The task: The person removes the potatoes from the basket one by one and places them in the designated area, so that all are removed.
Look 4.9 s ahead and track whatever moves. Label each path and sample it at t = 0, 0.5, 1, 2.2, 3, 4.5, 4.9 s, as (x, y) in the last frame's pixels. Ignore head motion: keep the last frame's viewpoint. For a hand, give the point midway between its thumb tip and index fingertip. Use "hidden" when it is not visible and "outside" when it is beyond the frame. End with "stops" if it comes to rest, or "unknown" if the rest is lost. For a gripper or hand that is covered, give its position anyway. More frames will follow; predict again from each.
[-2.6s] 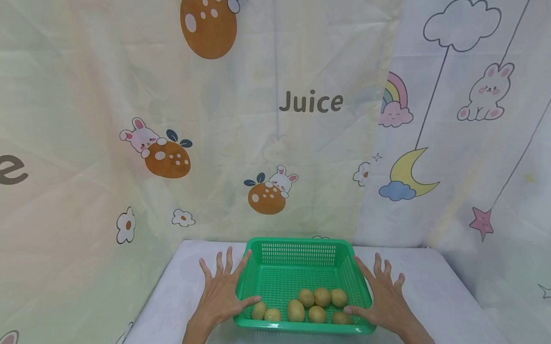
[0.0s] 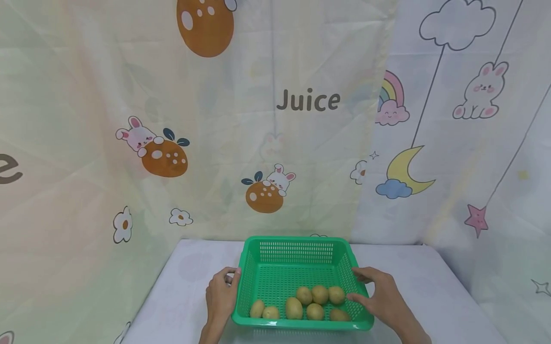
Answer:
right hand: (353, 285) (351, 287) (348, 294) (339, 307) (339, 311) stops

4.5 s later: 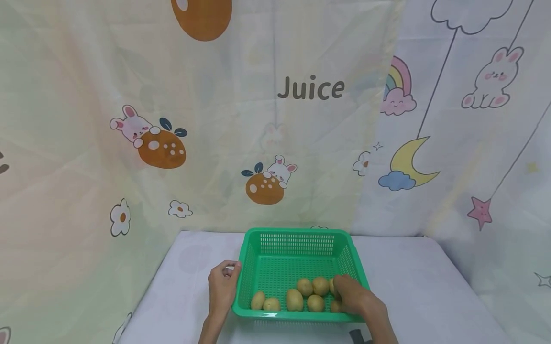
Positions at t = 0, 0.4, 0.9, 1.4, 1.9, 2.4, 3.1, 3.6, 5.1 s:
brownish potato: (337, 307) (337, 307) (336, 307) (335, 304) (334, 301) (333, 295) (335, 290) (338, 288) (350, 283)
right hand: (336, 306) (338, 307) (340, 309) (341, 307) (337, 303) (334, 298) (334, 294) (337, 291) (349, 286)

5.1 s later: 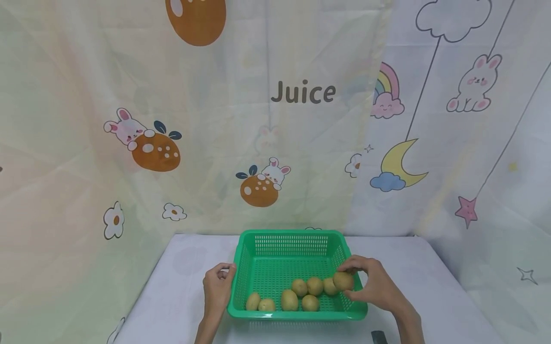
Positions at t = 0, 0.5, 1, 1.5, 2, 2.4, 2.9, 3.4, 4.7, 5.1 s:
brownish potato: (343, 281) (348, 280) (353, 278) (359, 275) (365, 273) (370, 272) stops
right hand: (342, 284) (347, 285) (353, 282) (359, 279) (364, 278) (369, 276) (371, 276) stops

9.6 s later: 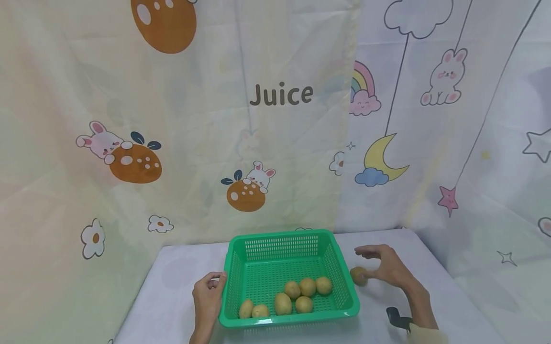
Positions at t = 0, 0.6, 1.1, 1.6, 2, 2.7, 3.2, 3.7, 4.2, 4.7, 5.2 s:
right hand: (358, 264) (357, 260) (353, 260) (348, 263) (343, 265) (333, 270) (329, 274) (328, 278) (324, 283) stops

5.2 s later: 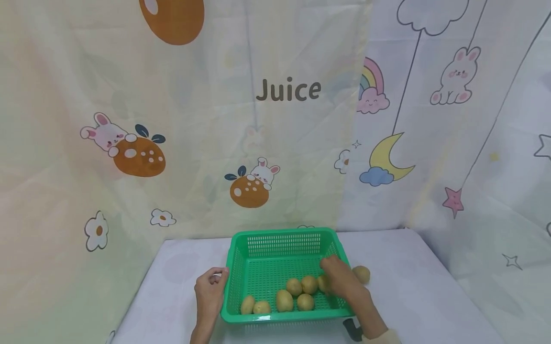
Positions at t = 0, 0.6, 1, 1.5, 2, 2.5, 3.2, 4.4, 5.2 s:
right hand: (327, 285) (329, 278) (330, 279) (330, 281) (329, 280) (328, 282) (318, 287) (317, 282) (323, 278)

